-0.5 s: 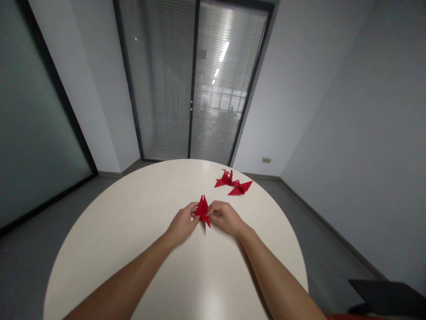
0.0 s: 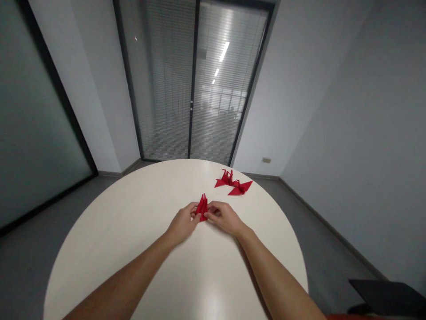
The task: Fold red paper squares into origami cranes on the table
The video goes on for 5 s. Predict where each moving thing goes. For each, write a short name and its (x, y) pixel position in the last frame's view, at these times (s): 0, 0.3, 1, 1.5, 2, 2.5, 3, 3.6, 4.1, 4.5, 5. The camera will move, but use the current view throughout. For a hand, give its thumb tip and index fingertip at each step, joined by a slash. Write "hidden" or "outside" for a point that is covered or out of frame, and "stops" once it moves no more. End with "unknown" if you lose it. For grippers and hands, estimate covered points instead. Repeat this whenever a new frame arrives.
left hand: (200, 215)/(205, 206) (200, 214)/(204, 213) (205, 215)/(204, 213) (202, 215)/(206, 212) (200, 216)/(203, 213) (198, 216)/(203, 218) (201, 217)/(203, 222) (202, 218)/(204, 219) (200, 219)/(200, 216) (200, 220)/(202, 217) (199, 216)/(200, 208)
right hand: (206, 215)/(204, 214) (206, 214)/(206, 212) (204, 213)/(206, 212) (207, 217)/(205, 216) (205, 215)/(204, 215) (208, 216)/(203, 216) (211, 219)/(204, 219) (211, 221)/(204, 218) (210, 216)/(204, 210) (208, 221)/(206, 200) (206, 218)/(206, 208)

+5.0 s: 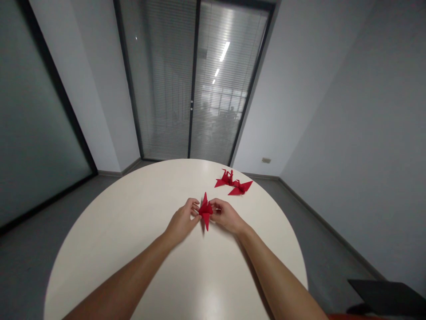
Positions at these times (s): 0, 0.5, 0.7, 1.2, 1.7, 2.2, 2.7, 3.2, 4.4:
red origami paper crane: (206, 212) (204, 221) (204, 225) stops
left hand: (199, 216)/(200, 207) (198, 218)/(203, 216) (195, 219)/(203, 220) (197, 222)/(209, 222) (200, 224)/(204, 225) (201, 224)/(204, 223) (202, 220)/(203, 222) (204, 218)/(204, 223) (199, 218)/(203, 216)
right hand: (206, 217)/(206, 208) (207, 219)/(207, 210) (208, 220)/(205, 218) (211, 225)/(203, 218) (207, 223)/(206, 223) (211, 229)/(205, 223) (211, 221)/(208, 222) (208, 218)/(210, 223) (205, 215)/(206, 216)

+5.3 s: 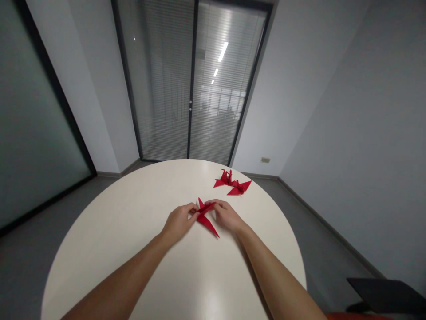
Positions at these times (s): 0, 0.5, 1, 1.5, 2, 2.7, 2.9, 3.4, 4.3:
left hand: (197, 214)/(201, 213) (197, 214)/(200, 210) (197, 222)/(201, 202) (199, 215)/(199, 202) (202, 214)/(204, 210) (201, 214)/(204, 209) (200, 214)/(203, 209) (198, 212)/(201, 209) (198, 213)/(200, 206)
right hand: (211, 203)/(206, 208) (206, 208)/(205, 208) (207, 209)/(205, 209) (207, 209)/(206, 204) (206, 212)/(203, 212) (211, 203)/(208, 194) (210, 204)/(206, 197) (209, 208)/(209, 204) (210, 209)/(210, 209)

